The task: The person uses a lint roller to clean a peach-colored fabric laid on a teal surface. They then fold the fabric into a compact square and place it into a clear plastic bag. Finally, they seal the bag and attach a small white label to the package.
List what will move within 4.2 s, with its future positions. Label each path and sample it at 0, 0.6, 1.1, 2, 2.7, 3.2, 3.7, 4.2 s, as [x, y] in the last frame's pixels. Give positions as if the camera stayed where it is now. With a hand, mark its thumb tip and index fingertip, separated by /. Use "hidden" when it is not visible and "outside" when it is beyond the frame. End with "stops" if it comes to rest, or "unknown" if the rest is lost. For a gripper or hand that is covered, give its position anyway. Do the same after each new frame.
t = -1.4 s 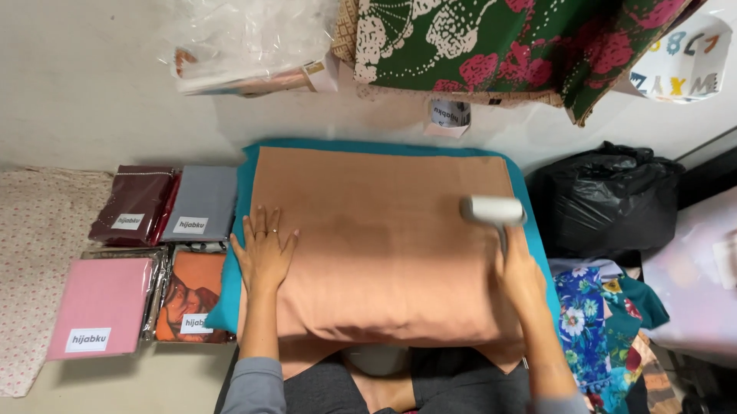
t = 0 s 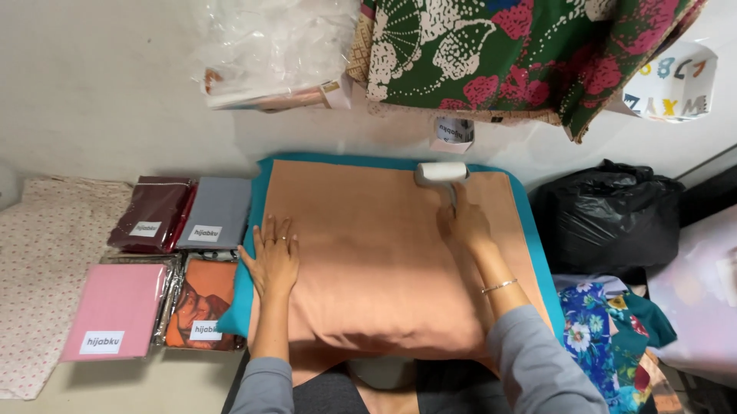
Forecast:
white lint roller with gray handle: [443, 177] [417, 219] [396, 224] [345, 249] [309, 250] [292, 165] [349, 253] [344, 183]
left hand: [294, 240]/[287, 221] [290, 242]/[285, 221] [282, 241]/[281, 223] [271, 244]/[270, 222] [277, 239]/[260, 212] [294, 239]/[280, 221] stops
right hand: [452, 207]/[457, 185] [425, 260]/[432, 243] [410, 262]/[411, 243] [375, 287]/[362, 258] [337, 290]/[329, 260] [308, 191]/[304, 170] [372, 294]/[370, 259] [361, 214]/[364, 214]

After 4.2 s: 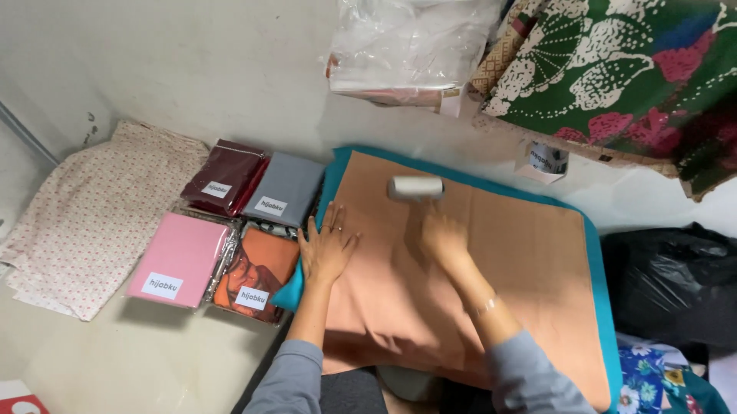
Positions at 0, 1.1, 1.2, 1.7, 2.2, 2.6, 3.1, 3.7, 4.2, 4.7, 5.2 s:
white lint roller with gray handle: [419, 190] [480, 295] [485, 281] [497, 225] [556, 246] [565, 259] [591, 242] [672, 308] outside outside outside
left hand: [358, 237]/[342, 209] [356, 240]/[341, 210] [356, 239]/[341, 210] [358, 238]/[340, 213] [356, 241]/[340, 214] [355, 241]/[338, 214] [356, 237]/[339, 210] [350, 242]/[334, 219] [336, 260]/[315, 241] [347, 200]/[336, 193] [356, 173]/[354, 168]
right hand: [429, 224]/[431, 225] [487, 345]/[500, 307] [493, 325]/[504, 292] [486, 263]/[503, 257] [550, 279]/[556, 274] [552, 280]/[562, 276] [572, 272]/[583, 257] [661, 357]/[691, 331] outside [681, 267]/[670, 260] [564, 252]/[572, 253]

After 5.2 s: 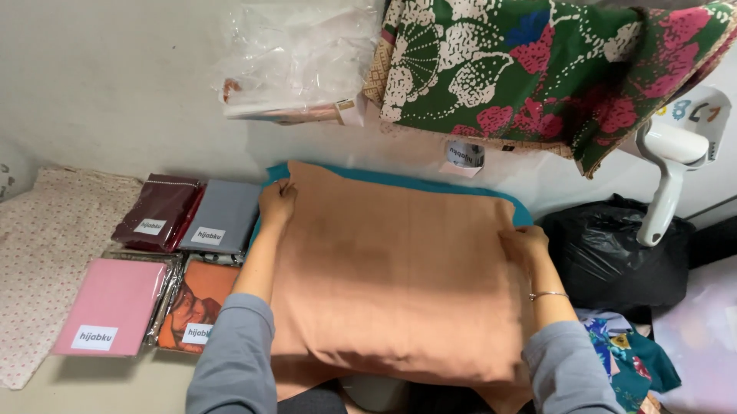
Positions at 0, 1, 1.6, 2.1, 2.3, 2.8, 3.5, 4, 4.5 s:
white lint roller with gray handle: [674, 148] [674, 148] [674, 148] [674, 148] [674, 148] [674, 148] [674, 148] [690, 134] [325, 250]
peach-colored fabric: [397, 282] [425, 291] [413, 251] [404, 256] stops
left hand: [291, 188]/[290, 183] [286, 257]/[256, 268] [320, 173]/[314, 157] [319, 222]/[298, 194] [294, 293]/[265, 273] [271, 295]/[263, 293] [268, 305]/[254, 297] [271, 275]/[264, 274] [271, 273]/[265, 269]
right hand: [504, 233]/[513, 233] [721, 283]/[708, 270] [522, 201]/[542, 187] [514, 248]/[526, 222] [531, 301]/[547, 285] [525, 302]/[543, 304] [575, 293]/[592, 291] [681, 207]/[705, 189] [359, 295]/[351, 258]

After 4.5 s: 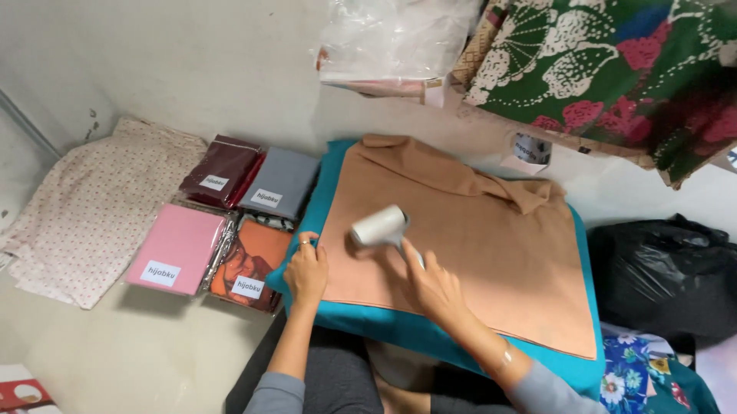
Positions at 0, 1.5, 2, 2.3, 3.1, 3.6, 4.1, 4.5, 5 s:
white lint roller with gray handle: [381, 230] [376, 219] [427, 280] [427, 224] [494, 211] [535, 250] [570, 296] [504, 252] [518, 316]
left hand: [322, 245]/[315, 241] [352, 255]/[341, 224] [360, 263]/[344, 230] [361, 266]/[344, 234] [429, 257]/[418, 226] [425, 260]/[415, 228] [427, 265]/[414, 229] [424, 266]/[413, 229] [421, 264]/[411, 227]
right hand: [407, 280]/[405, 242] [394, 255]/[394, 226] [441, 330]/[442, 296] [438, 269]/[446, 237] [504, 250]/[512, 247] [544, 290]/[554, 268] [571, 344]/[585, 321] [529, 305]/[533, 276] [545, 375]/[554, 343]

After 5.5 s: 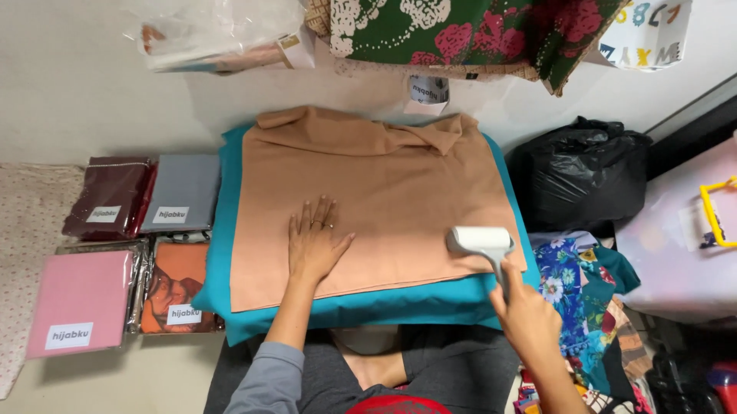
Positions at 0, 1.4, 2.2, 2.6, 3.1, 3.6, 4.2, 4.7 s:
white lint roller with gray handle: [483, 243] [638, 56] [631, 61] stops
peach-colored fabric: [368, 207] [370, 212] [376, 207] [371, 193] [378, 225] [372, 220] [386, 231] [391, 224]
left hand: [351, 236]/[333, 202] [350, 237]/[331, 204] [259, 272]/[238, 269] [248, 209]/[241, 208] [162, 287]/[109, 255] [248, 287]/[227, 262] [271, 155]/[246, 153] [257, 124]/[259, 116]
right hand: [496, 290]/[508, 263] [630, 111]/[648, 94] [498, 236]/[518, 217] [513, 193]/[512, 193] [639, 238]/[632, 228] [523, 248]/[523, 235] [494, 158]/[495, 151] [521, 147]/[516, 148]

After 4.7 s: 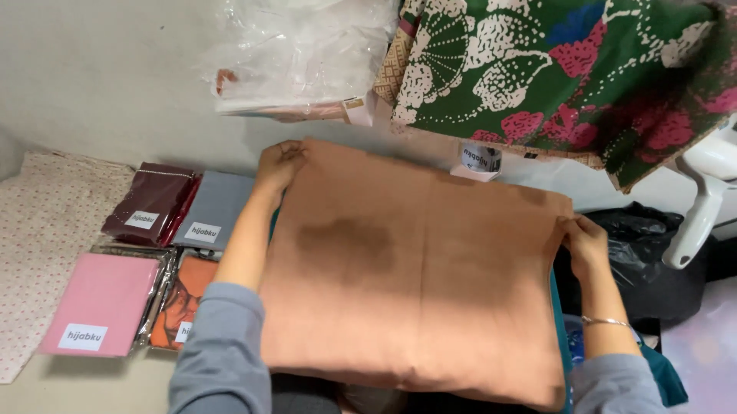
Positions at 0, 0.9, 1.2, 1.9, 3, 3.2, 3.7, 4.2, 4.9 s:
peach-colored fabric: [417, 276] [401, 310] [400, 310] [431, 346] [406, 280] [402, 284] [400, 282] [398, 280] [395, 279]
left hand: [303, 157]/[306, 149] [236, 285]/[244, 282] [273, 228]/[271, 223] [195, 297]/[185, 285] [288, 174]/[279, 168] [291, 196]/[272, 185] [275, 242]/[261, 221] [276, 247]/[261, 225] [297, 226]/[270, 203]
right hand: [565, 220]/[559, 219] [572, 331]/[552, 325] [548, 286]/[548, 271] [701, 344]/[725, 327] [532, 209]/[536, 203] [531, 232]/[541, 219] [530, 258]/[537, 246] [531, 264]/[538, 252] [518, 237]/[530, 224]

